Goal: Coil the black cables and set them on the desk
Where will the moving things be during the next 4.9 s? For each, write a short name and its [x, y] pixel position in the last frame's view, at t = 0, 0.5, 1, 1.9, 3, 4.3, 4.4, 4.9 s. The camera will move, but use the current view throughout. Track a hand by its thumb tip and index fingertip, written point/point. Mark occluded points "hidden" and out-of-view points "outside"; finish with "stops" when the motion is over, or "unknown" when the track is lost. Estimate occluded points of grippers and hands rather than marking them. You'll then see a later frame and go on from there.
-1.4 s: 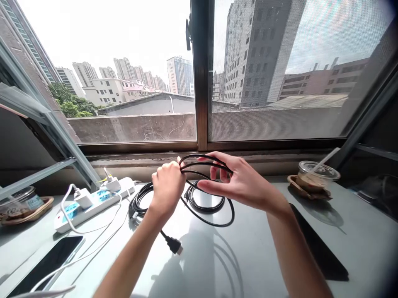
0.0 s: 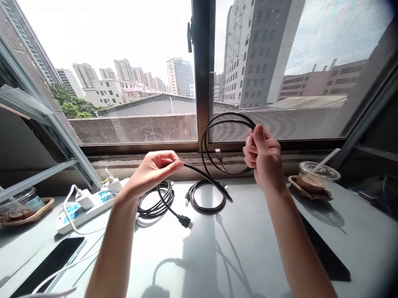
black HDMI cable: [215, 161] [217, 157] [202, 170] [214, 164] [218, 144] [214, 164] [216, 164] [215, 170]
left hand: [186, 164]/[175, 170] [188, 159]/[184, 173] [176, 144]/[177, 155] [197, 153]/[199, 169] [208, 155]/[214, 167] [183, 142]/[201, 161] [187, 143]/[200, 160] [204, 151]/[203, 160]
right hand: [257, 124]/[253, 143] [258, 125]/[250, 140] [219, 151]/[212, 159] [232, 149]/[233, 151] [239, 140]/[252, 162] [225, 147]/[222, 130] [224, 147]/[221, 133] [224, 143]/[223, 141]

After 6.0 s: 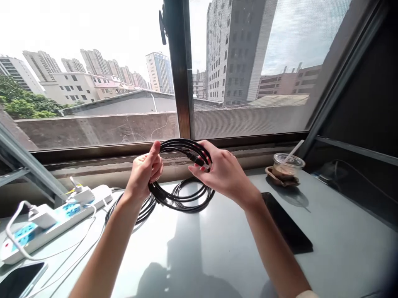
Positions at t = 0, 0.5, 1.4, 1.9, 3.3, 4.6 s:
black HDMI cable: [181, 175] [197, 164] [193, 177] [191, 182] [193, 188] [197, 192]
left hand: [163, 142]/[150, 171] [160, 142]/[152, 164] [188, 170]/[178, 177] [181, 174]/[178, 167] [178, 179]/[184, 172] [181, 181]/[186, 176]
right hand: [191, 165]/[190, 152] [187, 151]/[188, 146] [199, 168]/[195, 161] [200, 169]/[195, 163] [196, 173]/[195, 170] [195, 176]/[195, 175]

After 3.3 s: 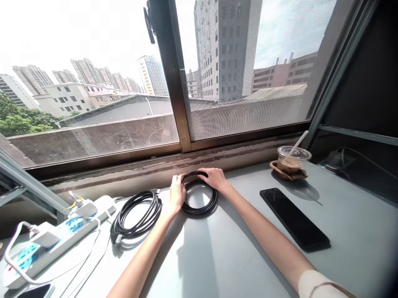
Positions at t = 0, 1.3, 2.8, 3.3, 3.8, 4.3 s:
black HDMI cable: [137, 214] [137, 214] [135, 209] [127, 170] [162, 175] [140, 187]
left hand: [181, 183]/[186, 175] [185, 185]/[189, 179] [132, 180]/[126, 176] [120, 146]/[111, 145] [171, 156]/[167, 151] [176, 160]/[177, 150]
right hand: [199, 175]/[198, 172] [198, 178]/[198, 177] [205, 153]/[205, 158] [189, 164]/[199, 174] [165, 196]/[172, 193] [171, 180]/[185, 183]

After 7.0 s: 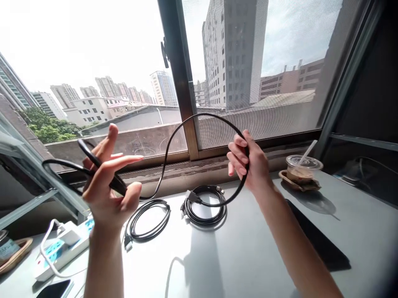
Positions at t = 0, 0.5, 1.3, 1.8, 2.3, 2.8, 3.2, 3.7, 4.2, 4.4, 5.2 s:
black HDMI cable: [159, 170] [188, 172] [188, 177] [190, 176] [199, 181] [195, 178] [203, 189] [212, 164] [197, 176] [196, 183] [216, 175]
left hand: [143, 177]/[144, 160] [136, 156]/[143, 144] [162, 170]/[167, 159] [190, 186]/[192, 156] [169, 165]/[176, 167] [191, 173]/[192, 172] [193, 176]/[184, 160] [188, 167]/[177, 150] [169, 161]/[164, 192] [170, 166]/[165, 196] [197, 173]/[202, 194]
right hand: [243, 125]/[241, 149] [235, 137]/[226, 131] [224, 144]/[213, 136] [208, 154]/[195, 150] [209, 151]/[199, 149] [193, 194]/[188, 160] [203, 172]/[197, 171] [221, 163]/[225, 161] [216, 159]/[213, 153] [201, 173]/[200, 166] [219, 158]/[218, 150]

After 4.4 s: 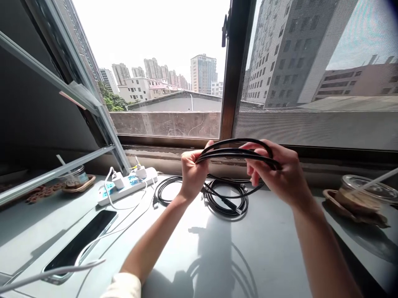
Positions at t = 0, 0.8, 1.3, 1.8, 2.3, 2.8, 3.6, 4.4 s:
black HDMI cable: [235, 167] [259, 166] [256, 163] [234, 153] [236, 159] [237, 162] [231, 160] [230, 178]
left hand: [215, 144]/[201, 171] [233, 160]/[232, 181] [248, 177]/[255, 204] [215, 142]/[217, 156] [222, 145]/[224, 146] [213, 138]/[221, 156] [211, 140]/[213, 163] [213, 147]/[207, 161]
right hand: [244, 158]/[242, 153] [278, 146]/[278, 137] [277, 155]/[281, 142] [248, 144]/[256, 135] [253, 142]/[253, 130] [256, 141]/[252, 139] [249, 144]/[252, 164] [237, 158]/[230, 144]

